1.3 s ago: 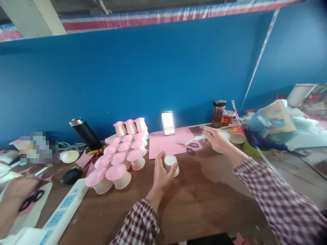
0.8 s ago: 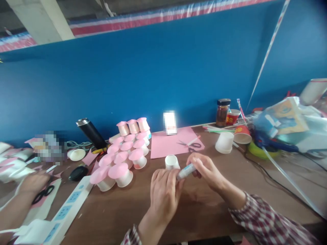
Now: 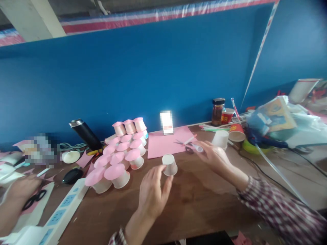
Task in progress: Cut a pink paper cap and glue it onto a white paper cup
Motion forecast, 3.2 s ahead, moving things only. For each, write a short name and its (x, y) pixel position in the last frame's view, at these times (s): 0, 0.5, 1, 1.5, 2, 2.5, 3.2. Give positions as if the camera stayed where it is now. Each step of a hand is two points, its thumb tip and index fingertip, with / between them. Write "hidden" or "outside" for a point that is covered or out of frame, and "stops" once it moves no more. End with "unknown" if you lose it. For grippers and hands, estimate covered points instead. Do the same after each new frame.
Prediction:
white and blue glue stick: (198, 148) (201, 144) (204, 141) stops
smartphone with lit screen: (167, 122) (167, 122) (165, 121) (165, 121) (166, 121) (171, 117) (178, 113)
left hand: (169, 177)/(167, 167) (157, 158)/(161, 154) (156, 158)/(159, 157) (155, 157)/(157, 155) (156, 159)/(157, 159) (158, 156)/(162, 153) (163, 152)/(159, 153)
right hand: (195, 150)/(193, 144) (203, 143)/(197, 139) (166, 130)/(178, 119) (161, 130)/(176, 121) (164, 132)/(176, 120) (169, 129)/(181, 116) (175, 127)/(188, 113)

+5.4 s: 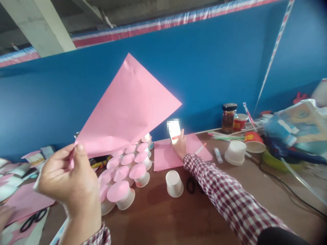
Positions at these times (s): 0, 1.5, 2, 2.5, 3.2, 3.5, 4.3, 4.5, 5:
small white paper cup: (174, 184) (174, 184) (174, 184) (174, 184) (174, 184) (174, 184) (191, 147) (199, 138) (201, 142)
right hand: (173, 142)/(185, 129) (169, 142)/(182, 130) (191, 161)/(185, 152) (271, 194)/(238, 175) (223, 208)/(215, 210) (201, 200)/(193, 195) (191, 148)/(194, 136) (199, 138)/(205, 129) (200, 144)/(202, 135)

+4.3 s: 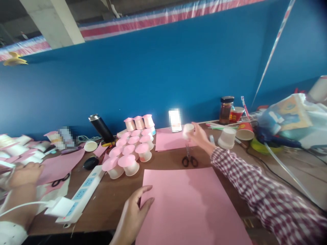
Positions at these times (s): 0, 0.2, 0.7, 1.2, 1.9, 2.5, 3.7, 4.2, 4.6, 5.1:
small white paper cup: (189, 132) (196, 125) (198, 130) (197, 131) (201, 131) stops
black-handled scissors: (189, 157) (189, 157) (189, 157) (189, 157) (189, 157) (189, 155) (195, 150) stops
pink paper sheet: (189, 210) (189, 210) (189, 210) (189, 210) (189, 210) (200, 196) (204, 182) stops
red paper cup: (245, 131) (245, 131) (245, 131) (245, 131) (245, 131) (245, 131) (243, 121) (203, 133) (176, 152) (171, 158)
left hand: (151, 196)/(151, 187) (154, 196)/(153, 187) (154, 195)/(153, 187) (152, 188)/(151, 181) (163, 187)/(161, 180) (177, 199)/(178, 183) (185, 189)/(182, 173) (188, 188)/(185, 172) (177, 193)/(176, 183) (178, 196)/(175, 183)
right hand: (188, 133)/(192, 122) (196, 125)/(202, 118) (197, 130)/(199, 124) (198, 141)/(194, 131) (202, 131)/(204, 124) (192, 167)/(186, 160) (239, 121)/(247, 117) (210, 131)/(204, 133) (177, 155)/(179, 144) (172, 163)/(172, 151)

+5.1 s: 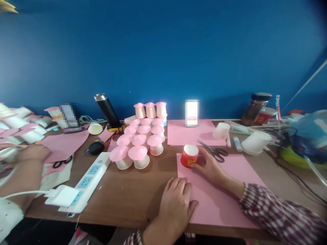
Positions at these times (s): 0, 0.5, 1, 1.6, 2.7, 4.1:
left hand: (196, 201)/(193, 186) (194, 201)/(193, 186) (191, 164)/(180, 148) (190, 158)/(183, 150) (190, 162)/(182, 152) (192, 162)/(184, 149)

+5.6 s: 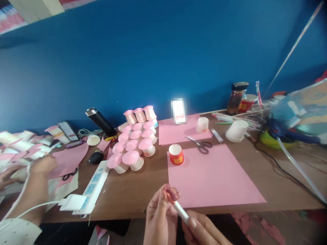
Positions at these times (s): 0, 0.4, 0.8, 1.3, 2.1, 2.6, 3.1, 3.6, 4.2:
white marker pen: (181, 211) (212, 193) (206, 170) (211, 166) (205, 171) (212, 163) (218, 136) (217, 136) (220, 135)
small pink marker cap: (169, 196) (157, 175) (186, 172) (181, 168) (192, 173) (204, 171) hidden hidden hidden
left hand: (167, 192)/(174, 196) (147, 170)/(156, 174) (183, 173)/(185, 170) (178, 169)/(182, 167) (193, 175)/(192, 171) (198, 179)/(196, 178) (164, 158)/(161, 155) (167, 164)/(166, 160) (181, 180)/(186, 173)

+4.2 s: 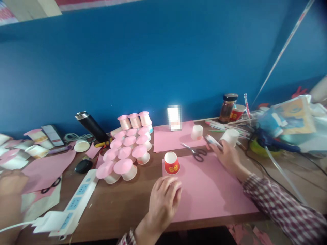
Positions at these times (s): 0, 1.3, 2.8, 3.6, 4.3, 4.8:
white marker pen: (215, 143) (159, 140) (157, 153) (164, 149) (182, 149) (190, 161)
left hand: (177, 191)/(182, 183) (177, 175)/(176, 161) (176, 176)/(176, 163) (177, 176)/(175, 163) (167, 168)/(173, 158) (169, 165)/(173, 158)
right hand: (212, 144)/(217, 147) (156, 141)/(159, 145) (155, 153)/(161, 157) (162, 148)/(167, 154) (180, 149)/(183, 156) (191, 160)/(188, 161)

